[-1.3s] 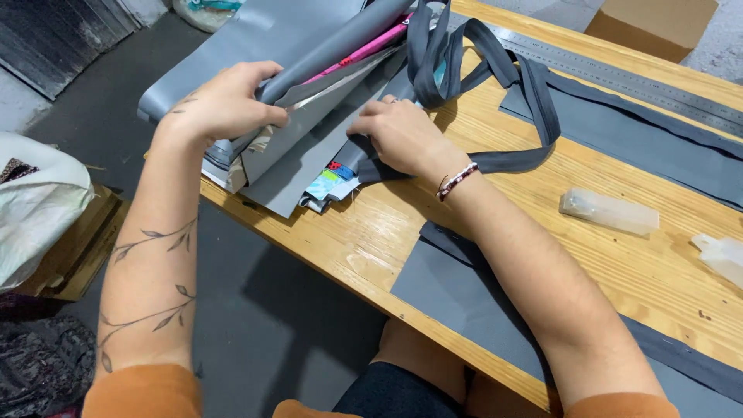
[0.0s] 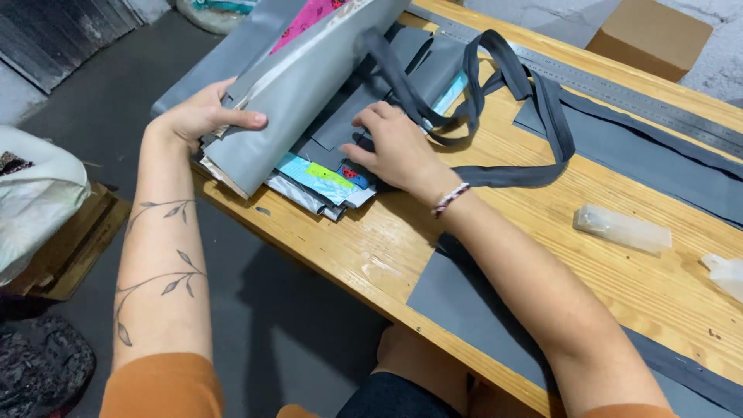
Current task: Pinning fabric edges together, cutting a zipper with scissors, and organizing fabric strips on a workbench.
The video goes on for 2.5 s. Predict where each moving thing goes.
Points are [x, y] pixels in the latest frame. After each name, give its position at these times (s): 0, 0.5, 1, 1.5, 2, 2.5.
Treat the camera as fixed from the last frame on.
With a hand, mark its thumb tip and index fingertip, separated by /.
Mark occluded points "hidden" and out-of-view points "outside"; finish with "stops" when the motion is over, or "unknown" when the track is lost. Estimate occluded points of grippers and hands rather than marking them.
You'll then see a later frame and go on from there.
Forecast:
bundle of grey and pink fabric sheets: [284, 81] [285, 87] [303, 89] [380, 142] stops
plain grey fabric strip: [366, 99] [372, 87] [438, 171] [555, 320] [595, 313] [595, 312]
grey fabric strip with zipper edge: [522, 331] [522, 331] [522, 331] [522, 331] [522, 331] outside
long dark grey zipper tape: [493, 99] [489, 104] [550, 159] stops
left hand: [264, 121]/[271, 86] [262, 121]/[270, 90] [329, 140]/[296, 58] [467, 245]/[424, 275] [474, 314]/[424, 292] [475, 320]/[465, 300]
right hand: [343, 149]/[354, 124] [366, 102]/[360, 104] unknown

